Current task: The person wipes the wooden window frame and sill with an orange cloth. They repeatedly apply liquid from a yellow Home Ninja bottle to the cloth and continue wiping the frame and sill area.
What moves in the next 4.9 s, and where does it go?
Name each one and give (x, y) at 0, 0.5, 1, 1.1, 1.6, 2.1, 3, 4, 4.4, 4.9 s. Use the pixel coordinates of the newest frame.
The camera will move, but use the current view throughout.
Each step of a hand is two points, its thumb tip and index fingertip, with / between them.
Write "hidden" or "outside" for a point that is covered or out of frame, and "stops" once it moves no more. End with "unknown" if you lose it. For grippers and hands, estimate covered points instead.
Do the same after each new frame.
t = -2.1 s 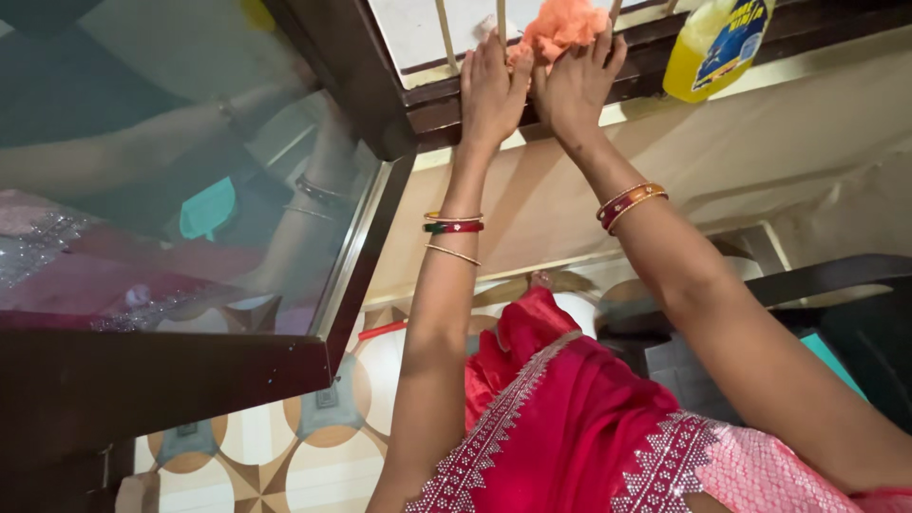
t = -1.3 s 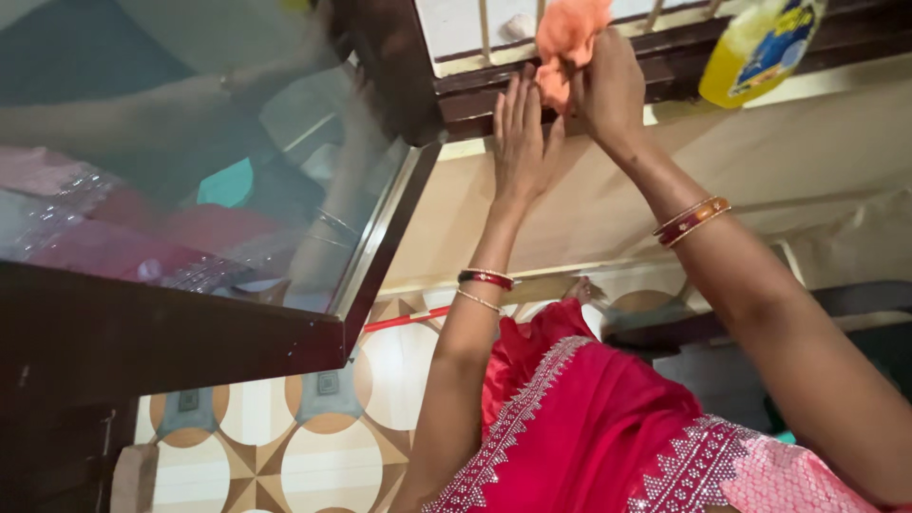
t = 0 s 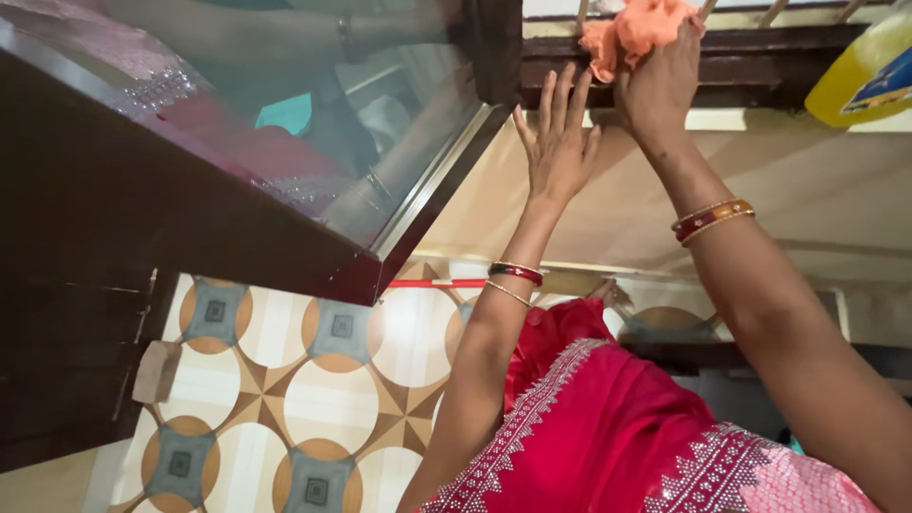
orange cloth: (636, 29) (582, 42) (566, 42) (564, 42) (601, 38) (592, 99) outside (489, 48) (554, 1) outside
yellow Home Ninja spray bottle: (869, 68) (869, 68) (869, 68) (869, 68) (869, 68) (869, 68) outside outside outside outside
left hand: (596, 131)/(584, 72) (596, 129)/(578, 77) (595, 135)/(586, 85) (598, 133)/(587, 88) (606, 126)/(593, 91) (598, 151)/(563, 112) outside (522, 62)/(479, 39) unknown
right hand: (625, 58)/(652, 25) (609, 42)/(611, 32) unknown

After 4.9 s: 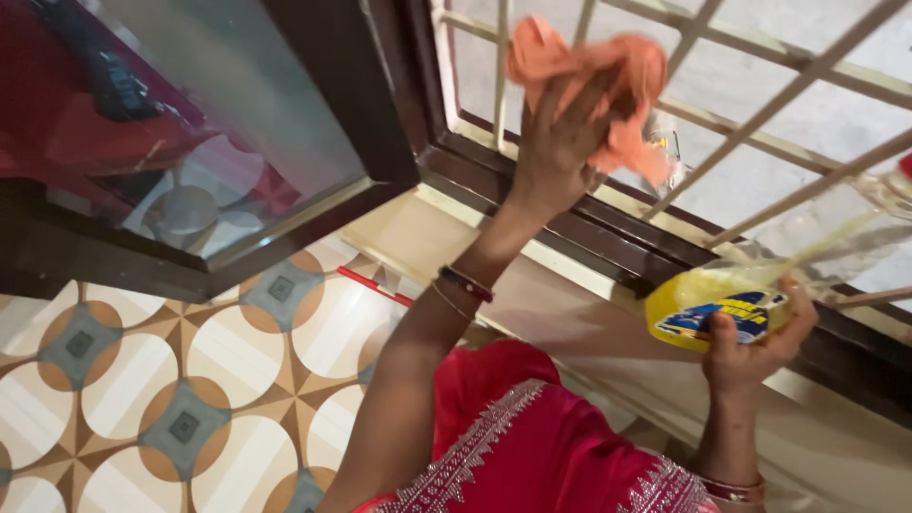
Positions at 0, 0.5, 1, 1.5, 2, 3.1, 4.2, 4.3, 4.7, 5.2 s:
orange cloth: (601, 88) (560, 177) (511, 278) (636, 197) (574, 196) hidden (541, 260) (558, 298) (715, 398) (796, 361)
yellow Home Ninja spray bottle: (777, 278) (739, 292) (702, 311) stops
left hand: (606, 139)/(615, 98) (547, 224)/(564, 186) (489, 291)/(512, 261) (471, 195)/(464, 134) (487, 205)/(477, 144) (477, 215)/(478, 161) (487, 217)/(490, 170) (490, 218)/(493, 170) (539, 245)/(539, 204) (639, 256)/(647, 220)
right hand: (717, 312)/(784, 284) (749, 324)/(784, 285) (488, 332)/(498, 298) (610, 199)/(620, 162) (544, 237)/(545, 211) (503, 226)/(522, 214) (516, 293)/(530, 288) (537, 330)/(549, 323) (682, 408)/(720, 403) (754, 381)/(786, 371)

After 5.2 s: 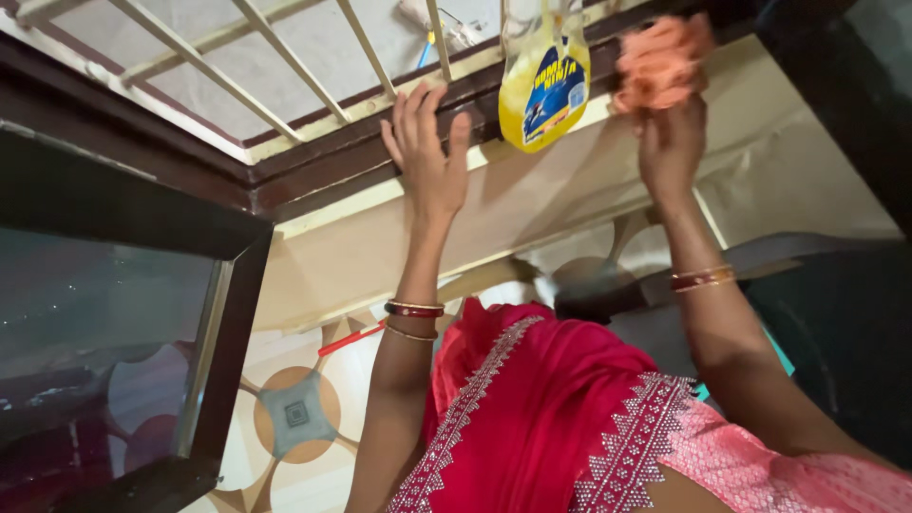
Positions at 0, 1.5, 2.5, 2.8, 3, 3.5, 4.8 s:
orange cloth: (661, 64) outside outside outside outside outside (211, 13)
left hand: (466, 122)/(443, 88) (470, 132)/(441, 86) (469, 5)/outside (435, 51)/(417, 18) (435, 64)/(415, 31) (400, 119)/(372, 93) (300, 98)/(222, 65)
right hand: (650, 111)/(661, 80) (637, 22)/outside unknown

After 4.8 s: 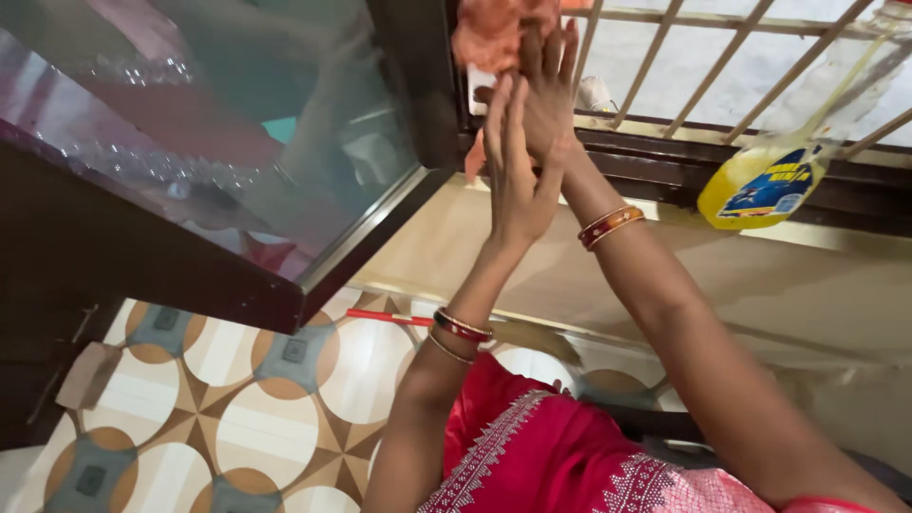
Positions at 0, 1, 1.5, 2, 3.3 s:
orange cloth: (499, 36) (601, 131) (650, 198) (616, 193) hidden
left hand: (561, 140)/(520, 83) (612, 186)/(593, 127) (612, 195)/(625, 171) (603, 185)/(612, 166) (443, 486)/(438, 470)
right hand: (488, 89)/(506, 46) (581, 189)/(590, 165) (676, 181)/(694, 152) (652, 185)/(648, 168) (593, 202)/(590, 196)

